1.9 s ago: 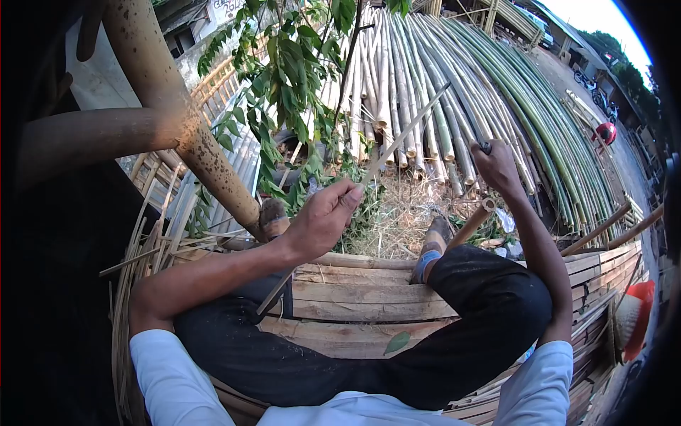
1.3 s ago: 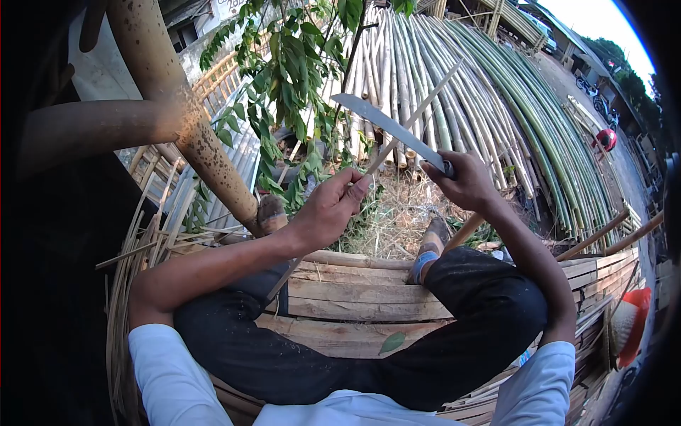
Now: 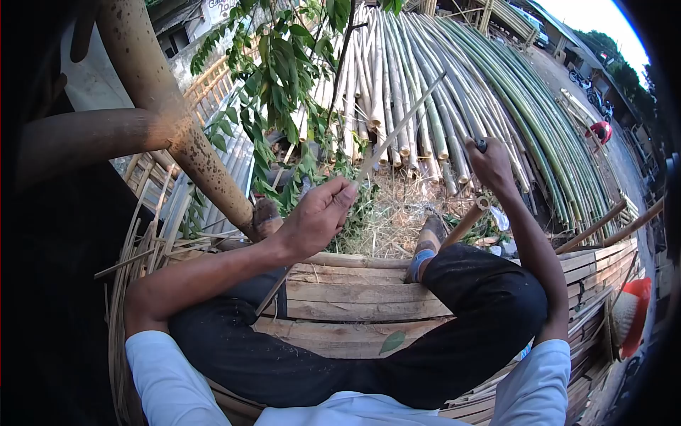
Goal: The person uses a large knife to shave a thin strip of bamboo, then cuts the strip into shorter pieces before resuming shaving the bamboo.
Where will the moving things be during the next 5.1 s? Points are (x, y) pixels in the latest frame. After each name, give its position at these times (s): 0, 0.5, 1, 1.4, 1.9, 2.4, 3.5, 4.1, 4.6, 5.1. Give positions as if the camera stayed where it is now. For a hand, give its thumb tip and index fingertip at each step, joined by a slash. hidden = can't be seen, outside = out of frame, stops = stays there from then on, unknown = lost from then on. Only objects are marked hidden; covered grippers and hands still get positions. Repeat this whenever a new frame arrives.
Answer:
large steel knife with dark handle: (480, 143) (388, 132) (402, 115) (386, 137) (400, 133) (494, 111) (376, 152) (392, 142) (491, 147) (413, 110)
thin bamboo strip: (358, 181) (363, 180) (353, 174) (357, 174) (353, 175) (356, 178) (355, 178) (352, 176) (359, 186) (345, 175)
left hand: (354, 184)/(352, 204) (358, 179)/(352, 208) (353, 180)/(339, 195) (358, 180)/(345, 191) (356, 181)/(343, 192) (355, 180)/(341, 195) (354, 180)/(341, 196) (351, 179)/(336, 200) (349, 190)/(334, 207) (345, 176)/(340, 201)
right hand: (466, 139)/(473, 162) (431, 162)/(439, 161) (441, 159)/(444, 162) (441, 168)/(442, 163) (445, 163)/(450, 165) (470, 129)/(469, 151) (436, 172)/(437, 168) (447, 168)/(447, 165) (479, 143)/(483, 160) (434, 157)/(440, 165)

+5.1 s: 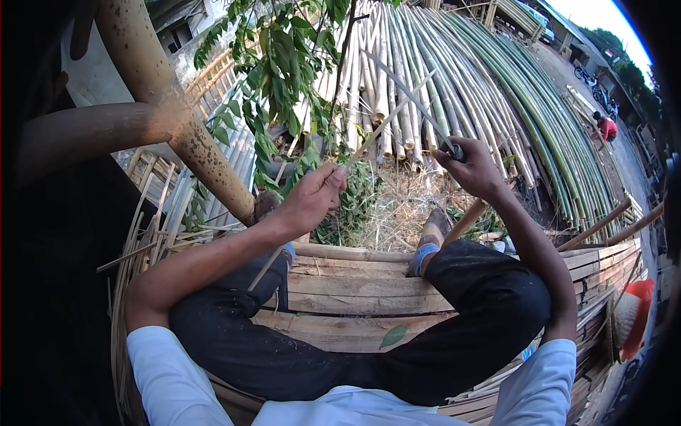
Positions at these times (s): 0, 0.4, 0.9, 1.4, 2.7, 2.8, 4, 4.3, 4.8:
large steel knife with dark handle: (415, 101) (333, 164) (361, 152) (490, 102) (462, 143) (478, 111) (363, 144) (372, 142) (385, 136)
thin bamboo strip: (345, 166) (356, 173) (352, 167) (352, 165) (348, 172) (359, 173) (352, 171) stops
left hand: (344, 167)/(339, 192) (349, 169)/(346, 193) (344, 166)/(340, 192) (348, 168)/(348, 189) (350, 180)/(344, 191) stops
right hand: (436, 149)/(442, 157) (400, 177)/(402, 169) (425, 169)/(430, 166) (460, 121)/(460, 133) (451, 146)/(458, 157) (461, 136)/(466, 154) (429, 165)/(432, 163) (434, 164)/(439, 162) (444, 162)/(446, 160)

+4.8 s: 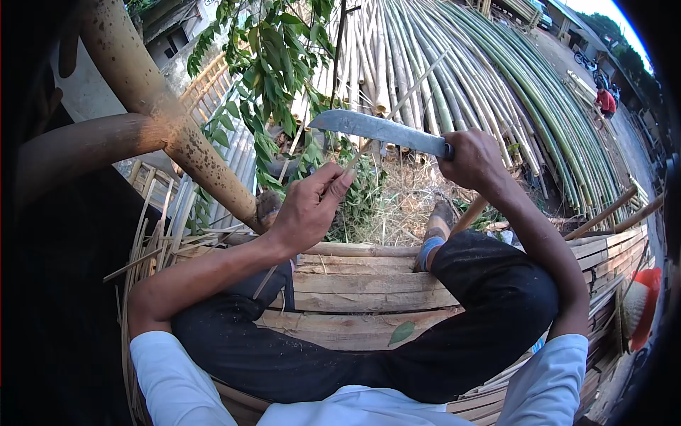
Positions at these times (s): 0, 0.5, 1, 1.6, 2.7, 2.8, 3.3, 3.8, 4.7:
large steel knife with dark handle: (383, 130) (398, 129) (503, 133) (378, 113) (502, 111) (504, 106) (330, 157) (341, 158) (492, 96)
thin bamboo strip: (349, 167) (355, 172) (360, 177) (344, 168) (340, 170) (340, 172) (350, 169) stops
right hand: (446, 154)/(447, 152) (454, 155)/(454, 149) (488, 132)/(495, 148) (422, 153)/(436, 152) (481, 118)/(490, 135) (483, 113)/(493, 130) (404, 167)/(408, 160) (416, 161)/(418, 158) (470, 119)/(482, 135)

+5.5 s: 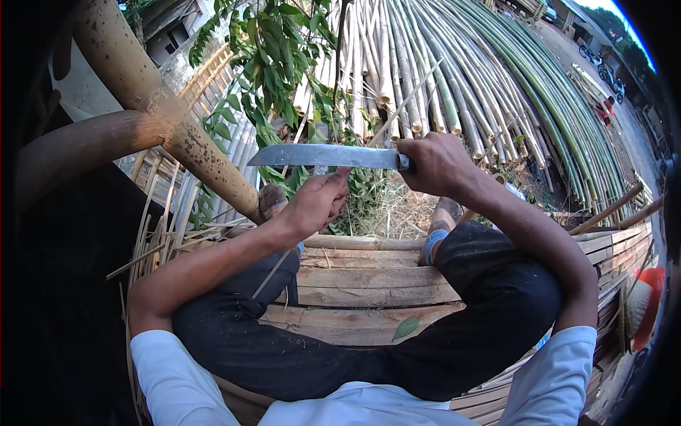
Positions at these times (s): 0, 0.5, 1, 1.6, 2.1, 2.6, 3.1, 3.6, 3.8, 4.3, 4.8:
large steel knife with dark handle: (332, 155) (344, 154) (365, 135) (384, 128) (450, 84) (371, 135) (365, 131) (510, 109) (492, 94) (371, 113) (420, 88)
left hand: (346, 163)/(333, 195) (347, 162)/(331, 202) (342, 160)/(328, 201) (345, 163)/(331, 202) (343, 170)/(330, 207) (347, 162)/(336, 198) (347, 162)/(340, 198) (342, 159)/(337, 191) (348, 164)/(342, 189) (354, 171)/(359, 172) (344, 171)/(341, 164)
right hand: (410, 164)/(411, 160) (418, 159)/(421, 156) (435, 150)/(436, 147) (449, 146)/(450, 145) (479, 128)/(483, 135) (435, 155)/(438, 149) (433, 150)/(438, 149) (486, 112)/(496, 128) (471, 116)/(478, 127) (425, 144)/(433, 141) (457, 132)/(463, 140)

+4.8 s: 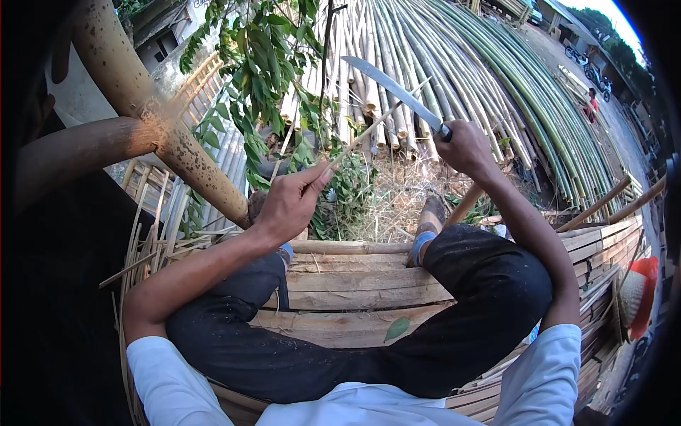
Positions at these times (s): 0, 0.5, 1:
large steel knife with dark handle: (402, 94) (477, 93) (471, 72)
right hand: (439, 134)/(444, 142) (457, 109)/(453, 120) (435, 96)/(432, 101)

